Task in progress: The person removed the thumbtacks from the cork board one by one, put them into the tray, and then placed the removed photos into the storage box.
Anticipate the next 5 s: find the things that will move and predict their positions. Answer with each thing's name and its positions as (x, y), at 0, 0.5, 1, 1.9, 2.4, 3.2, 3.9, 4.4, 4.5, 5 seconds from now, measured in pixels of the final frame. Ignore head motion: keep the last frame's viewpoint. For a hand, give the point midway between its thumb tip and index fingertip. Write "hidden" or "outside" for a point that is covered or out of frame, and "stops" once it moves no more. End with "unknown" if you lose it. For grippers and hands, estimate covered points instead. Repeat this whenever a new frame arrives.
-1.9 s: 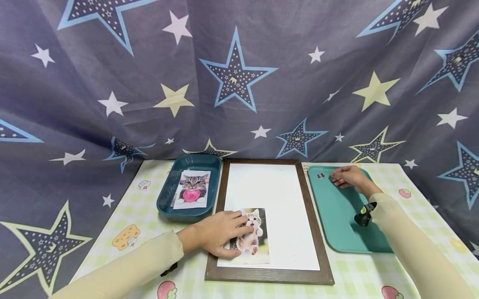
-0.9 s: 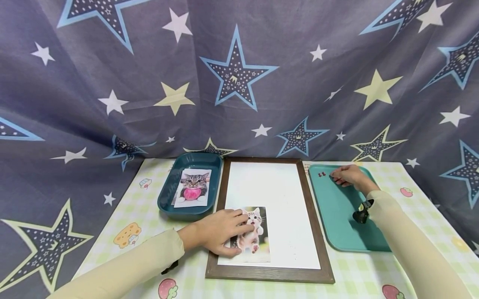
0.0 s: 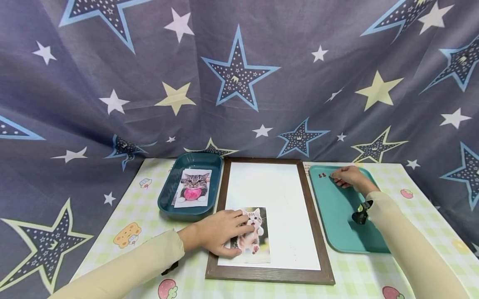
right hand: (323, 175) (323, 176) (323, 176) (326, 168) (306, 165) (277, 190) (265, 203) (264, 204) (264, 205) (262, 211)

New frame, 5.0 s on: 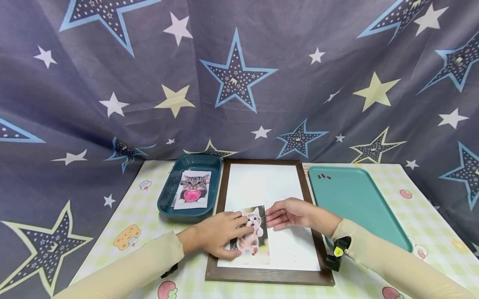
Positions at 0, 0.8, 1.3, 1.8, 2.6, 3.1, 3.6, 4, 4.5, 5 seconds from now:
white and ginger kitten photo: (249, 235) (248, 234) (249, 234) (249, 234) (248, 234) (250, 233) (249, 219) (242, 204) (229, 187) (216, 175)
left hand: (243, 240) (243, 232) (223, 181) (169, 158) (164, 175) stops
right hand: (261, 212) (257, 217) (258, 218) (258, 218) (258, 216) (259, 214) (258, 201) (253, 187) (240, 172) (228, 162)

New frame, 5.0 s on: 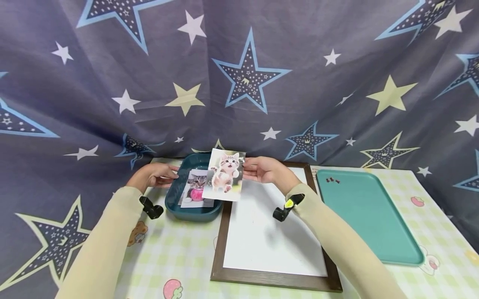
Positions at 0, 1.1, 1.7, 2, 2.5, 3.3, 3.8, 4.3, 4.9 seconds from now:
white and ginger kitten photo: (224, 174) (204, 173) (201, 177) (200, 179) (197, 180) (196, 182) (195, 183) (193, 186) (195, 188)
right hand: (237, 162) (211, 160) (209, 164) (207, 166) stops

